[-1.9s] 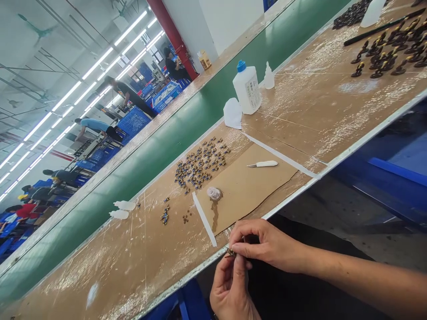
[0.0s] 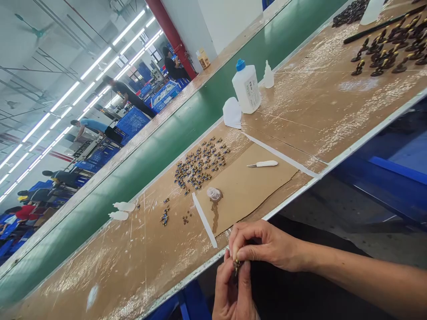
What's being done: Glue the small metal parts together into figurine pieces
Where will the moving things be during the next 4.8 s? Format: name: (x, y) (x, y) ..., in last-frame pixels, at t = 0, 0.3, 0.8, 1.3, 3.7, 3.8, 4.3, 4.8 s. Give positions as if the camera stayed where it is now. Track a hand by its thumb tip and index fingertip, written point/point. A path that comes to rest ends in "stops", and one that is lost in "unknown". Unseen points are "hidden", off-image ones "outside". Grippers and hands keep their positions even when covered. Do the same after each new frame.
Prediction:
small blue and gold figurine: (237, 264) (236, 259) (236, 253) (237, 250) hidden (181, 208) (171, 180) (171, 179)
right hand: (239, 256)/(237, 263) (236, 253)/(238, 258) (236, 244)/(241, 253) (235, 241)/(242, 254) (241, 217)/(230, 211) (246, 201)/(239, 202) (248, 188)/(245, 191) (248, 192)/(245, 191)

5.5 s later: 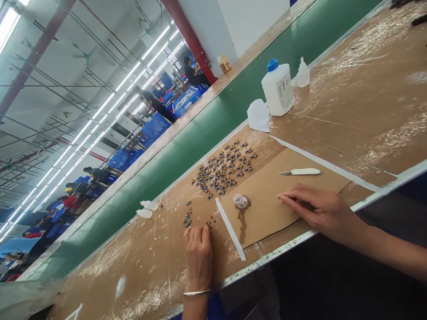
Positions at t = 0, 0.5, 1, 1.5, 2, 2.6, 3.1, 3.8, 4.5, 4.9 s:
small blue and gold figurine: hidden hidden hidden hidden hidden hidden hidden (189, 204) (206, 208) (224, 201)
left hand: (205, 234)/(211, 231) (215, 239)/(217, 242) (212, 242)/(216, 237) (212, 253)/(214, 241) (211, 253)/(214, 238) (213, 259)/(216, 240) (183, 224)/(185, 220) (190, 202)/(189, 202) (205, 208)/(203, 207) (223, 204)/(217, 202)

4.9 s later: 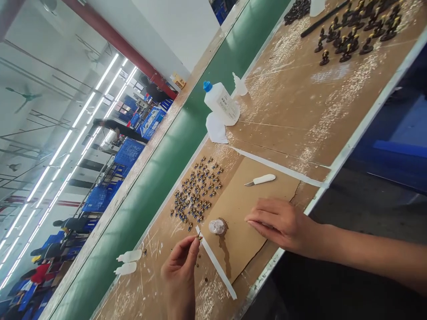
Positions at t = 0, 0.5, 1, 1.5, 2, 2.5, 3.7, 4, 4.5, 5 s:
small blue and gold figurine: (199, 236) (209, 223) (211, 222) (211, 221) (194, 259) (203, 284) (201, 284) (203, 282) (197, 282) (199, 284)
left hand: (198, 243)/(194, 238) (209, 226)/(208, 226) (211, 222)/(210, 225) (212, 223)/(211, 225) (196, 264)/(189, 263) (199, 292)/(198, 292) (198, 291)/(195, 286) (200, 288)/(198, 284) (194, 291)/(191, 286) (198, 293)/(196, 287)
right hand: (254, 222)/(250, 223) (255, 221)/(250, 222) (255, 221)/(250, 221) (255, 220)/(251, 222) (258, 221)/(252, 222) (244, 298)/(240, 303) (263, 264)/(256, 265) (244, 303)/(243, 301) (221, 316)/(223, 308) (223, 305)/(221, 300)

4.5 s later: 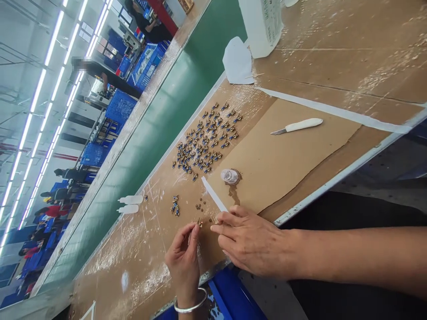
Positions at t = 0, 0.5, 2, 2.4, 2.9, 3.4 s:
small blue and gold figurine: (200, 223) (202, 224) (207, 222) (209, 221) (209, 219) (244, 263)
left hand: (197, 230)/(194, 226) (201, 232)/(199, 227) (207, 224)/(202, 225) (209, 221)/(207, 223) (209, 220)/(207, 224) (244, 272)/(236, 265)
right hand: (226, 250)/(227, 244) (228, 242)/(225, 238) (295, 169)/(292, 170) (295, 169)/(293, 171) (299, 169)/(298, 168) (270, 262)/(258, 259)

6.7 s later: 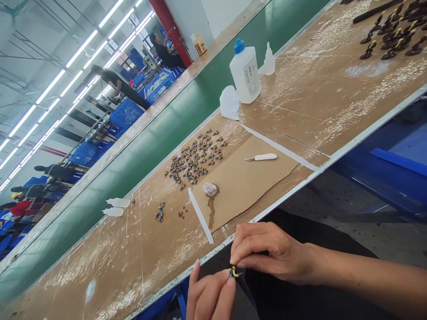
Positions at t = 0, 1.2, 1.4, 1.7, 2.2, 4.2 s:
small blue and gold figurine: (234, 271) (230, 268) (198, 242) (172, 192) (180, 179) hidden
right hand: (240, 264)/(232, 265) (239, 264)/(231, 264) (244, 232)/(233, 230) (251, 186)/(242, 183) (252, 186)/(241, 183) (223, 150)/(214, 130)

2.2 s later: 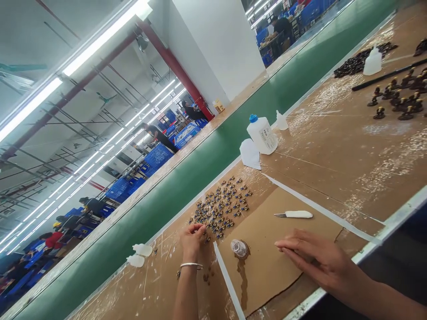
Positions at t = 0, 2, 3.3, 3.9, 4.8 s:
pile of small blue and gold figurines: (221, 207) (221, 207) (217, 207) (215, 205) (204, 173)
left hand: (205, 223)/(204, 226) (199, 241)/(198, 227) (219, 218)/(211, 203) (214, 216)/(200, 203) (204, 172)/(200, 168)
right hand: (290, 252)/(277, 247) (250, 202)/(240, 181) (223, 218)/(214, 196) (226, 212)/(217, 187) (205, 168)/(204, 164)

